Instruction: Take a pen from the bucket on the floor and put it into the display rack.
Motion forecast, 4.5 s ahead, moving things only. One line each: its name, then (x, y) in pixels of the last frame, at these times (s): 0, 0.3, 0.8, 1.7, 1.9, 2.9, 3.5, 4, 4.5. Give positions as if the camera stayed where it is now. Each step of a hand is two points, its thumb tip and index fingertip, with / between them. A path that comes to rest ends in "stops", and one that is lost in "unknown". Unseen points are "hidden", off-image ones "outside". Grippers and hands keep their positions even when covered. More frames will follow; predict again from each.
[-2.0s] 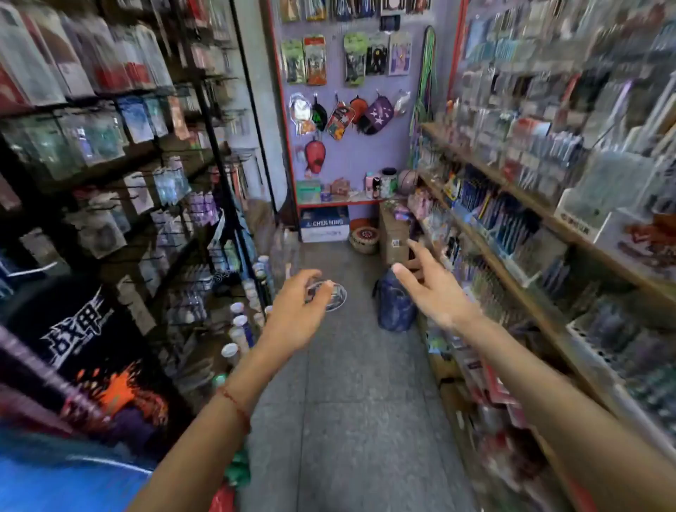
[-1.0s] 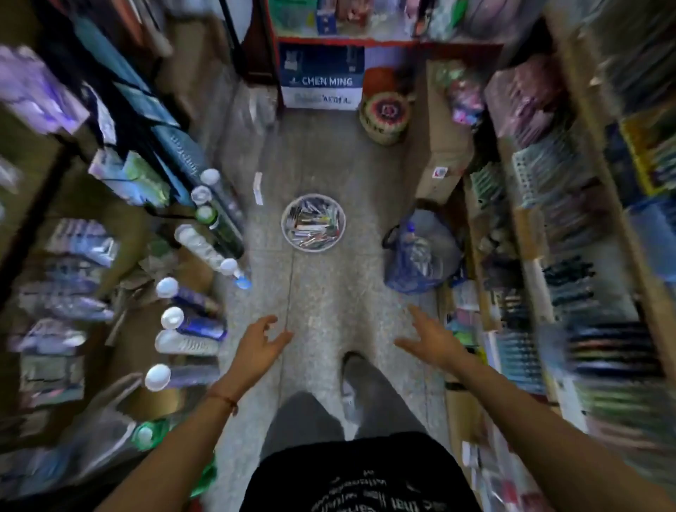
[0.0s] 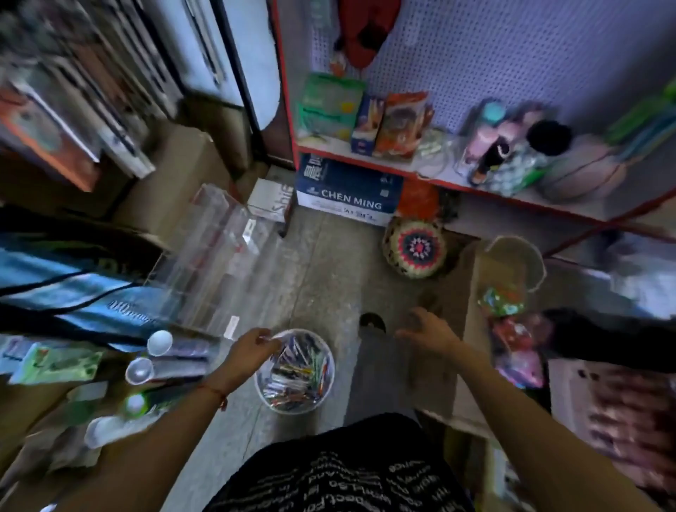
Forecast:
cream pen with yellow tip: hidden hidden hidden hidden hidden hidden (192, 300) (156, 290) (149, 289)
left hand: (287, 335)/(270, 337) (284, 250)/(277, 251) (250, 210)/(247, 216) (289, 357)/(285, 359) (292, 362)/(287, 367) (282, 357)/(265, 361) (194, 299)/(201, 292) (183, 301)/(158, 311) (169, 295)/(142, 305)
right hand: (394, 332)/(409, 314) (404, 221)/(408, 208) (305, 155)/(302, 151) (280, 320)/(268, 329) (280, 330)/(271, 337) (270, 351)/(267, 356) (194, 303)/(192, 302) (144, 286)/(141, 283) (142, 292)/(141, 292)

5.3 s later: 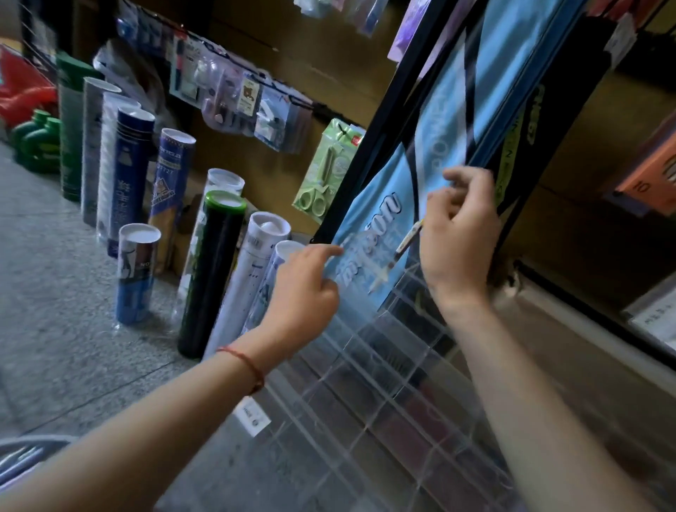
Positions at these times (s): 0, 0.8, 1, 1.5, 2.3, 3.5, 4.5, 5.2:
cream pen with blue tip: hidden hidden hidden hidden (85, 489) (428, 186) (413, 217) (404, 239)
cream pen with purple tip: hidden hidden hidden hidden (90, 496) (391, 213) (377, 225) (363, 207)
cream pen with pink tip: hidden hidden hidden hidden (74, 483) (385, 221) (373, 231) (359, 212)
left hand: (322, 273)/(338, 242) outside/(88, 507) outside outside (56, 501)/(73, 489) (396, 224)/(407, 221) (386, 237)/(397, 239) (373, 223)/(374, 217)
right hand: (443, 185)/(440, 167) outside outside outside outside (427, 174)/(431, 155) (412, 200)/(409, 196) (396, 218)/(402, 222)

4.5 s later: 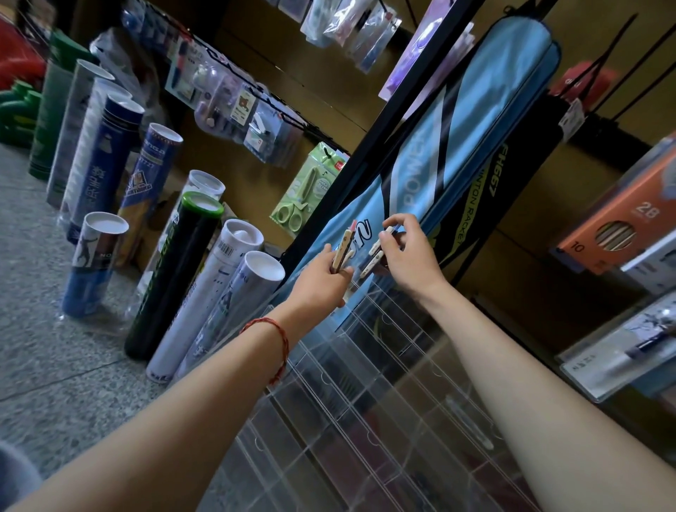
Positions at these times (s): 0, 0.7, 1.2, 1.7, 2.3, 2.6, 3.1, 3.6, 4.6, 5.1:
cream pen with blue tip: (377, 246) (368, 266) hidden hidden (366, 263) stops
cream pen with purple tip: (342, 249) (332, 230) (353, 245) (355, 249) (373, 246) (370, 243) (361, 259) stops
cream pen with pink tip: (339, 254) (330, 234) (353, 261) (357, 269) (330, 237) (334, 241) (324, 231) (371, 206) (368, 237) (368, 238)
left hand: (351, 262)/(361, 265) (342, 246)/(344, 241) (380, 251)/(376, 274) (379, 278)/(388, 284) (336, 253)/(346, 238) (339, 257)/(346, 239) (336, 251)/(336, 245) (334, 260)/(341, 242) (341, 276)/(344, 243) (338, 287)/(344, 246)
right hand: (379, 231)/(377, 226) (363, 245)/(368, 250) (360, 210)/(344, 221) (360, 244)/(355, 240) (383, 224)/(383, 215) (376, 220)/(373, 213) (378, 223)/(378, 205) (403, 174)/(405, 165) (370, 226)/(370, 221) (370, 234)/(375, 223)

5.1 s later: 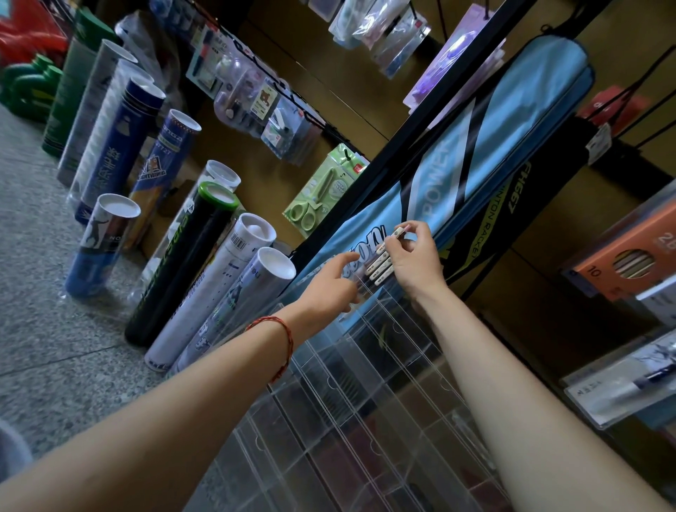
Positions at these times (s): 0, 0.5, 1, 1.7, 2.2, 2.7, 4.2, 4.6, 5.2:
cream pen with pink tip: (386, 245) (384, 245) (373, 260) (379, 254) (368, 260) stops
cream pen with brown tip: hidden hidden hidden hidden hidden hidden outside (270, 206) (468, 210)
left hand: (351, 291)/(359, 251) (355, 288)/(360, 252) (365, 244)/(362, 249) (365, 243)/(362, 250) (364, 243)/(361, 250) (327, 239)/(337, 234) outside (233, 223)/(251, 217) (368, 232)/(380, 222)
right hand: (387, 241)/(394, 230) (380, 241)/(385, 243) (379, 232)/(376, 245) (390, 222)/(388, 240) (373, 238)/(370, 253) (420, 220)/(411, 230) outside (255, 189)/(256, 187) (482, 193)/(505, 191)

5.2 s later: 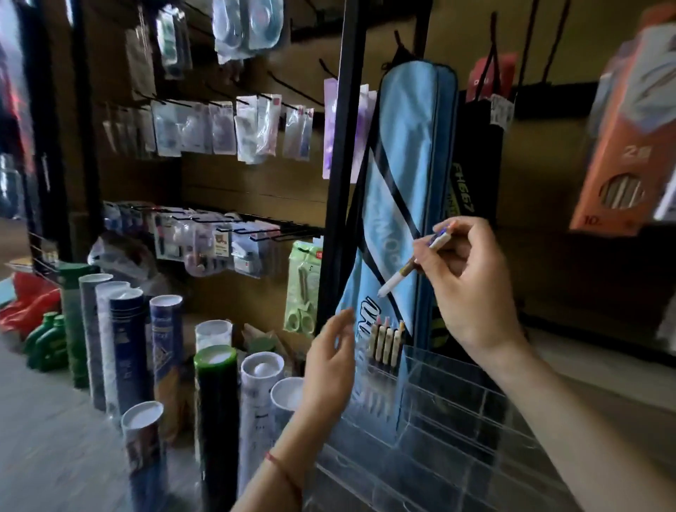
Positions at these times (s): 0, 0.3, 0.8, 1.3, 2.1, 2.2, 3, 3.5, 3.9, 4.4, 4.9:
cream pen with brown tip: (413, 264) (365, 292) (363, 319) (368, 326) (366, 342) (365, 341) (365, 337) (363, 347) (363, 348) (366, 342) (366, 342)
left hand: (349, 323)/(357, 303) (353, 329)/(361, 322) (359, 337)/(360, 334) (358, 331)/(358, 330) (357, 332)/(357, 330) (358, 332)/(357, 328) (355, 334)/(357, 326) (355, 332)/(357, 327) (355, 332)/(355, 327) (299, 382)/(309, 375) outside
right hand: (416, 240)/(433, 228) (361, 270)/(367, 255) (350, 300)/(349, 300) (358, 295)/(362, 302) (349, 318)/(363, 328) (346, 317)/(352, 299) (399, 326)/(405, 298) (357, 330)/(364, 329) (348, 329)/(370, 332) (325, 419)/(313, 424) outside

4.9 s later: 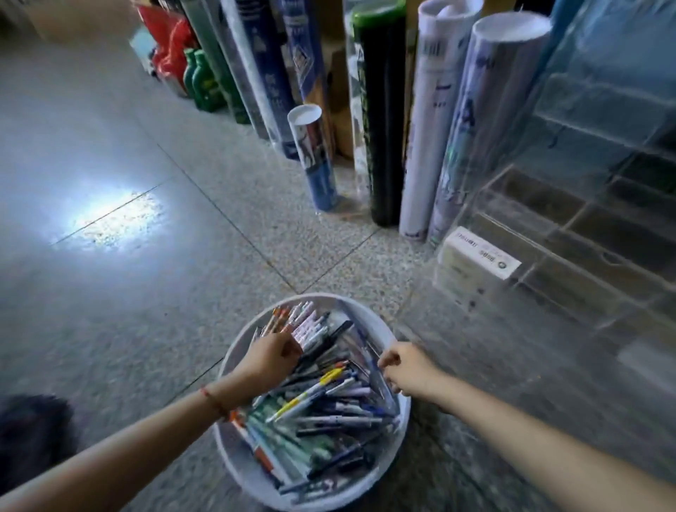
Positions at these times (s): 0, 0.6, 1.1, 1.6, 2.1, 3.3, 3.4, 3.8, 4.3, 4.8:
pink pen with orange top: hidden hidden hidden hidden hidden (267, 250) (281, 176) hidden outside outside
bunch of pink and orange pens: hidden (270, 329) (271, 332) (273, 330) (260, 340) (210, 259) (221, 209) hidden outside outside
left hand: (296, 354)/(298, 354) (252, 334)/(248, 329) (265, 343)/(257, 339) (271, 343)/(263, 344) (271, 342)/(255, 348) (220, 245)/(231, 236) (236, 197)/(253, 184) unknown
right hand: (391, 370)/(379, 375) (339, 341)/(333, 338) (336, 327)/(329, 324) (343, 320)/(332, 322) (329, 320)/(320, 323) (277, 208)/(270, 195) (303, 127)/(297, 107) unknown

